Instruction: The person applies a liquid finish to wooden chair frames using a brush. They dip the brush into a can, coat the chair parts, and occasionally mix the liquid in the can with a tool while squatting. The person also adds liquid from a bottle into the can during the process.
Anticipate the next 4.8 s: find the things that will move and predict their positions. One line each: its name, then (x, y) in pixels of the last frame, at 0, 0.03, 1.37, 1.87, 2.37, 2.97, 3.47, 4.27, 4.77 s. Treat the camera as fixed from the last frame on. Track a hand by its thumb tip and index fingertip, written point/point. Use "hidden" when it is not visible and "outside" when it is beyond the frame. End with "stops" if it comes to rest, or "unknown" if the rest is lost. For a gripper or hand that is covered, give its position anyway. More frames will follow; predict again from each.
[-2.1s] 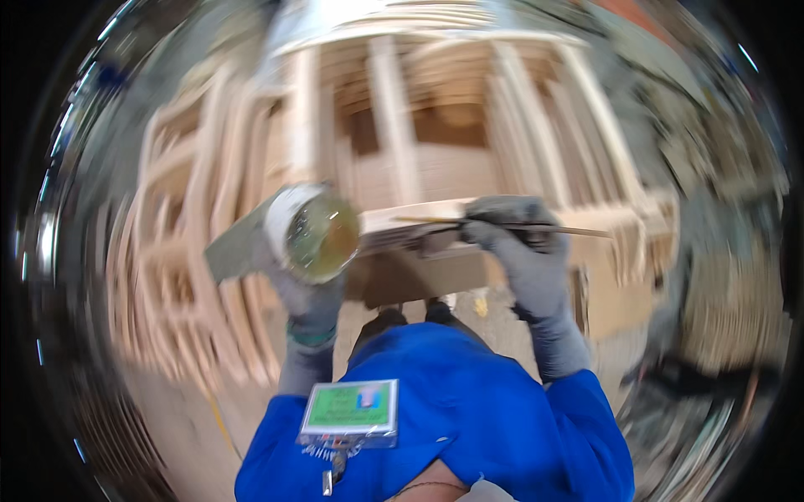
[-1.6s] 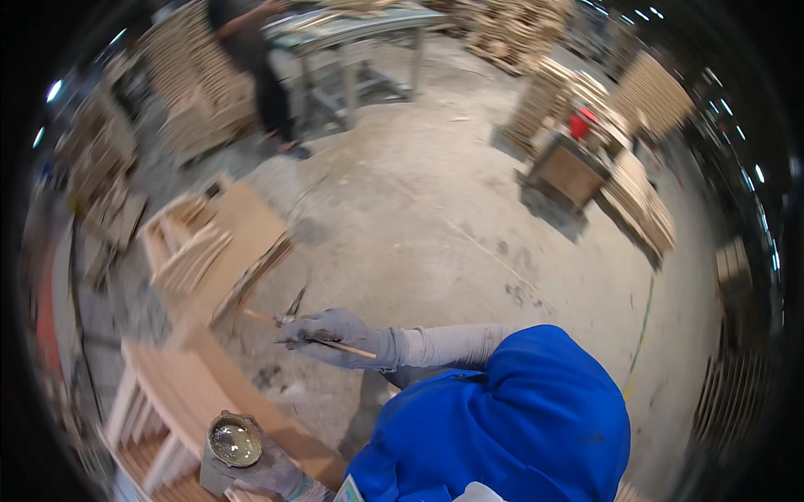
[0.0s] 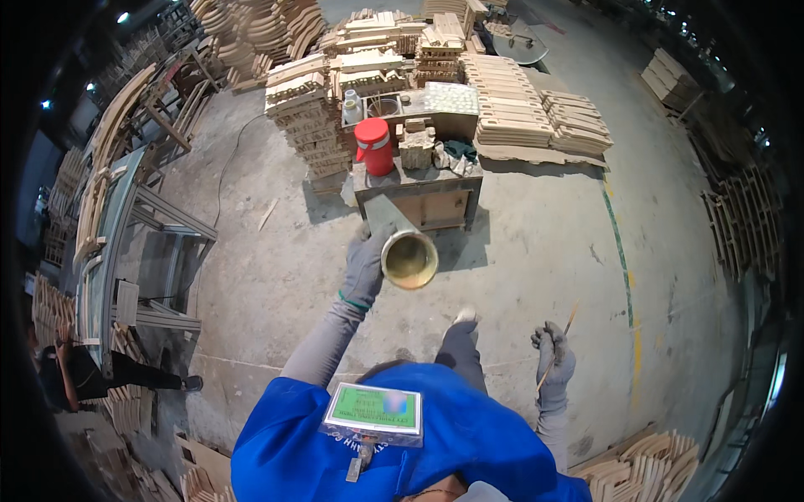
glue cup with flat metal blade: (406, 255) (407, 234) (409, 136) stops
thin glue brush stick: (557, 348) (560, 326) (458, 81) (476, 90) (534, 101) hidden hidden (528, 168) (504, 173)
flat wooden stirring stick: hidden hidden hidden (374, 89) (528, 94) (543, 188) (530, 173) (509, 150) (491, 164)
bundle of white and green rags: (452, 157) (452, 157) (452, 157) (452, 157) (452, 157) (454, 158) (484, 131) (478, 147) (474, 139)
left hand: (387, 222)/(388, 214) (391, 206)/(390, 198) (371, 105)/(366, 108) (369, 84)/(369, 82) (512, 109)/(522, 97) (451, 169)/(453, 158) (491, 138)/(481, 136) (475, 139)/(482, 145) (483, 139)/(481, 139)
right hand: (544, 332)/(547, 319) (548, 315)/(550, 303) (446, 85)/(445, 81) (464, 91)/(465, 87) (519, 100)/(532, 96) (537, 194)/(533, 202) (477, 171)/(479, 174) (517, 159)/(523, 164) (495, 168)/(497, 173)

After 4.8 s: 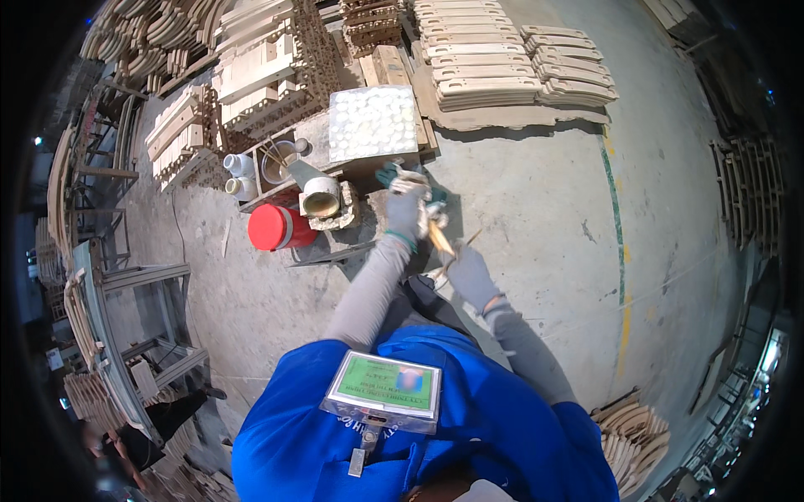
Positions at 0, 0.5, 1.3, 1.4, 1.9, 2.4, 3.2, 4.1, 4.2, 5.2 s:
glue cup with flat metal blade: (319, 195) (319, 195) (319, 195) (319, 202) (333, 198) (547, 364) outside outside outside outside
thin glue brush stick: (457, 255) (498, 285) (455, 274) (465, 290) (497, 380) outside outside outside outside hidden
flat wooden stirring stick: (438, 238) (477, 249) (429, 256) (444, 270) (484, 366) outside outside outside stops
bundle of white and green rags: (412, 192) (397, 198) (399, 204) (399, 204) (399, 204) hidden hidden hidden hidden hidden
left hand: (426, 188)/(424, 185) (398, 198)/(382, 176) (357, 236)/(371, 210) (311, 186)/(304, 153) (316, 186)/(325, 169) (538, 430)/(569, 406) outside outside outside outside
right hand: (443, 253)/(448, 249) (483, 276)/(482, 275) (430, 255)/(444, 236) (448, 267)/(456, 255) (488, 364)/(498, 353) outside outside outside stops

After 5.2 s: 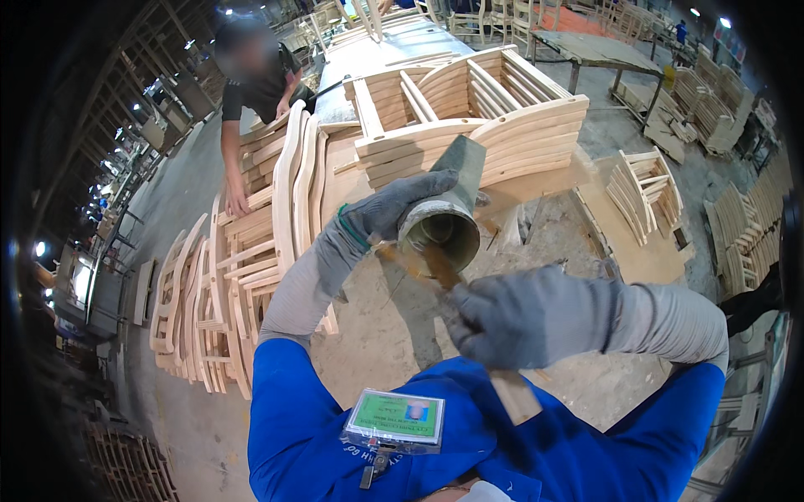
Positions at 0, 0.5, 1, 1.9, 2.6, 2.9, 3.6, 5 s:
glue cup with flat metal blade: (442, 223) (473, 190) (469, 174) (473, 137) (469, 128) (463, 134) (550, 178) (544, 231)
thin glue brush stick: hidden hidden (546, 134) (555, 157) (612, 213) (613, 208) (616, 198) hidden
flat wooden stirring stick: (481, 333) (525, 284) (556, 261) (547, 248) (589, 264) (532, 281) (652, 267) (596, 196)
left hand: (449, 170)/(472, 188) (460, 151)/(485, 143) (450, 126)/(481, 122) (445, 72)/(483, 83) (427, 84)/(480, 77) (409, 108)/(453, 92) (540, 122)/(560, 120) (505, 204)/(548, 189)
right hand: (473, 332)/(474, 317) (516, 272)/(481, 257) (531, 258)/(498, 241) (523, 264)/(521, 234) (555, 255)/(551, 235) (522, 286)/(514, 251) (641, 258)/(635, 236) (608, 196)/(597, 183)

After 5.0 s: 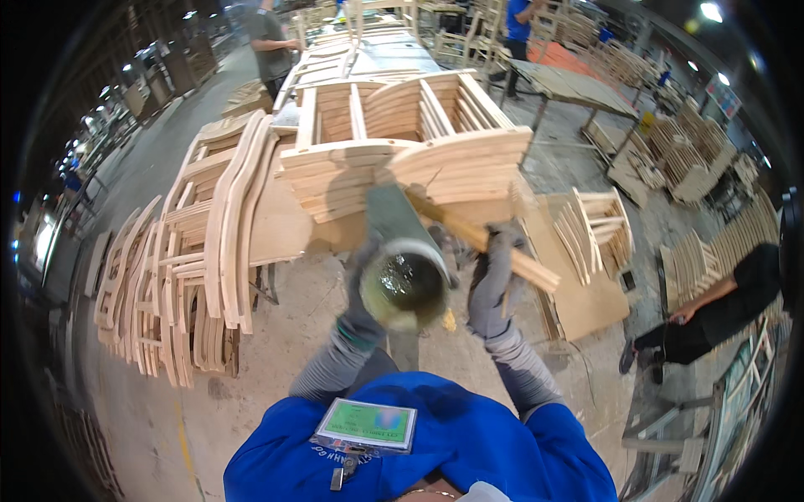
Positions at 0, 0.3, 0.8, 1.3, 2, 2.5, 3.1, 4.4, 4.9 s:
glue cup with flat metal blade: (402, 274) (359, 228) (250, 134) (261, 112) (278, 106) (278, 122) (280, 131) (280, 131) (272, 133)
thin glue brush stick: hidden (436, 205) (363, 103) (314, 99) (328, 102) (333, 85) (333, 63) (323, 65) (329, 57)
flat wooden stirring stick: (484, 241) (395, 204) (214, 149) (223, 132) (235, 128) (241, 141) (243, 147) (243, 147) (237, 157)
left hand: (363, 240)/(424, 228) (330, 200)/(372, 192) (225, 133)/(246, 121) (252, 107)/(250, 104) (257, 105)/(264, 100) (259, 121)/(266, 117) (262, 129)/(268, 129) (263, 129)/(269, 130) (251, 135)/(256, 131)
right hand: (497, 243)/(489, 227) (420, 204)/(424, 189) (360, 104)/(357, 102) (312, 106)/(313, 94) (328, 105)/(330, 98) (336, 78)/(337, 82) (326, 60)/(330, 63) (314, 65)/(319, 67) (328, 54)/(328, 56)

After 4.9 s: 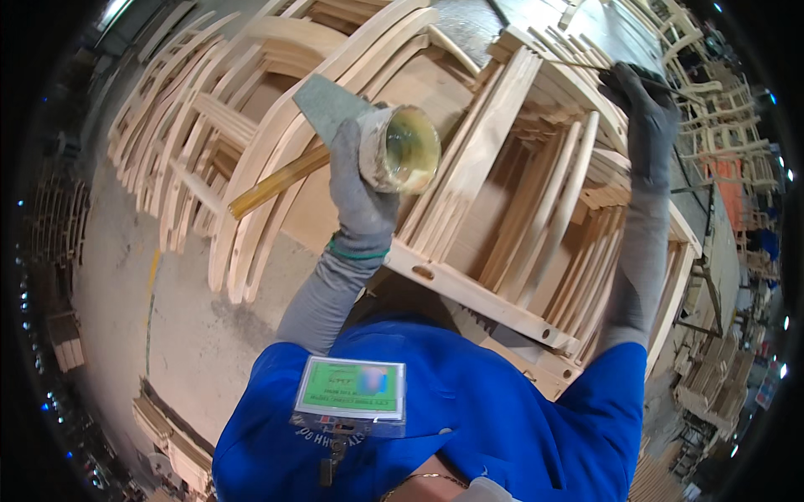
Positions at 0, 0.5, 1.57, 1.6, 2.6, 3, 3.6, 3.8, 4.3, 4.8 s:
glue cup with flat metal blade: (389, 147) (281, 250) (273, 281) (270, 275) (217, 267) (189, 264) (140, 335) (180, 352) (178, 393) (151, 336)
thin glue brush stick: (622, 75) (563, 254) (429, 346) (444, 329) (464, 267) (499, 289) (401, 316) (227, 387) (242, 427) (196, 348)
flat wooden stirring stick: (281, 182) (210, 298) (190, 319) (190, 317) (161, 305) (146, 302) (140, 384) (155, 390) (188, 448) (153, 392)
left hand: (335, 133)/(361, 108) (224, 252)/(265, 205) (285, 286)/(237, 248) (297, 278)/(235, 260) (208, 270)/(193, 232) (171, 263)/(170, 233) (140, 354)/(132, 324) (176, 360)/(163, 331) (170, 413)/(158, 376) (158, 344)/(141, 339)
right hand: (628, 73)/(621, 65) (555, 264)/(560, 241) (450, 362)/(458, 351) (467, 345)/(471, 334) (435, 256)/(454, 269) (511, 273)/(513, 282) (413, 317)/(401, 306) (227, 385)/(220, 379) (264, 439)/(253, 444) (202, 347)/(195, 342)

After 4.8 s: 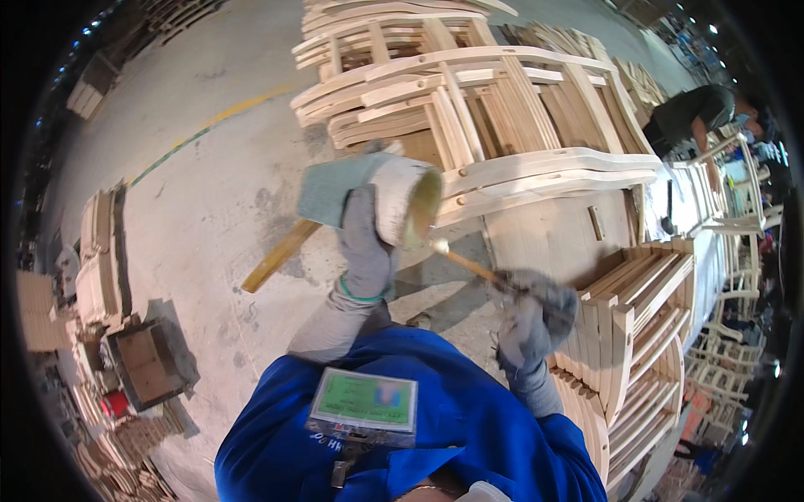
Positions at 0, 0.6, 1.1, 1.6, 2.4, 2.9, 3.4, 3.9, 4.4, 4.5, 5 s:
glue cup with flat metal blade: (396, 198) (298, 154) (299, 144) (291, 139) (308, 137) (378, 106) (358, 70) (337, 46) (344, 30) (341, 31) (291, 53)
thin glue brush stick: (499, 281) (502, 169) (492, 176) (489, 170) (488, 162) (478, 129) (445, 130) (389, 68) (392, 45) (390, 46) (454, 45)
flat wooden stirring stick: (281, 255) (229, 180) (231, 164) (224, 160) (235, 154) (277, 113) (254, 99) (259, 65) (286, 20) (284, 23) (240, 54)
left hand: (394, 216)/(362, 182) (286, 155)/(280, 139) (287, 148)/(284, 130) (283, 138)/(277, 122) (289, 128)/(288, 113) (319, 100)/(367, 69) (323, 56)/(347, 45) (315, 38)/(328, 33) (328, 20)/(351, 18) (328, 21)/(348, 18) (288, 49)/(291, 41)
right hand: (530, 292)/(526, 280) (490, 163)/(493, 168) (483, 167)/(488, 172) (477, 159)/(482, 173) (473, 159)/(480, 164) (451, 133)/(461, 119) (438, 138)/(453, 123) (378, 69)/(391, 60) (387, 45)/(395, 44) (392, 43)/(397, 45) (446, 41)/(448, 45)

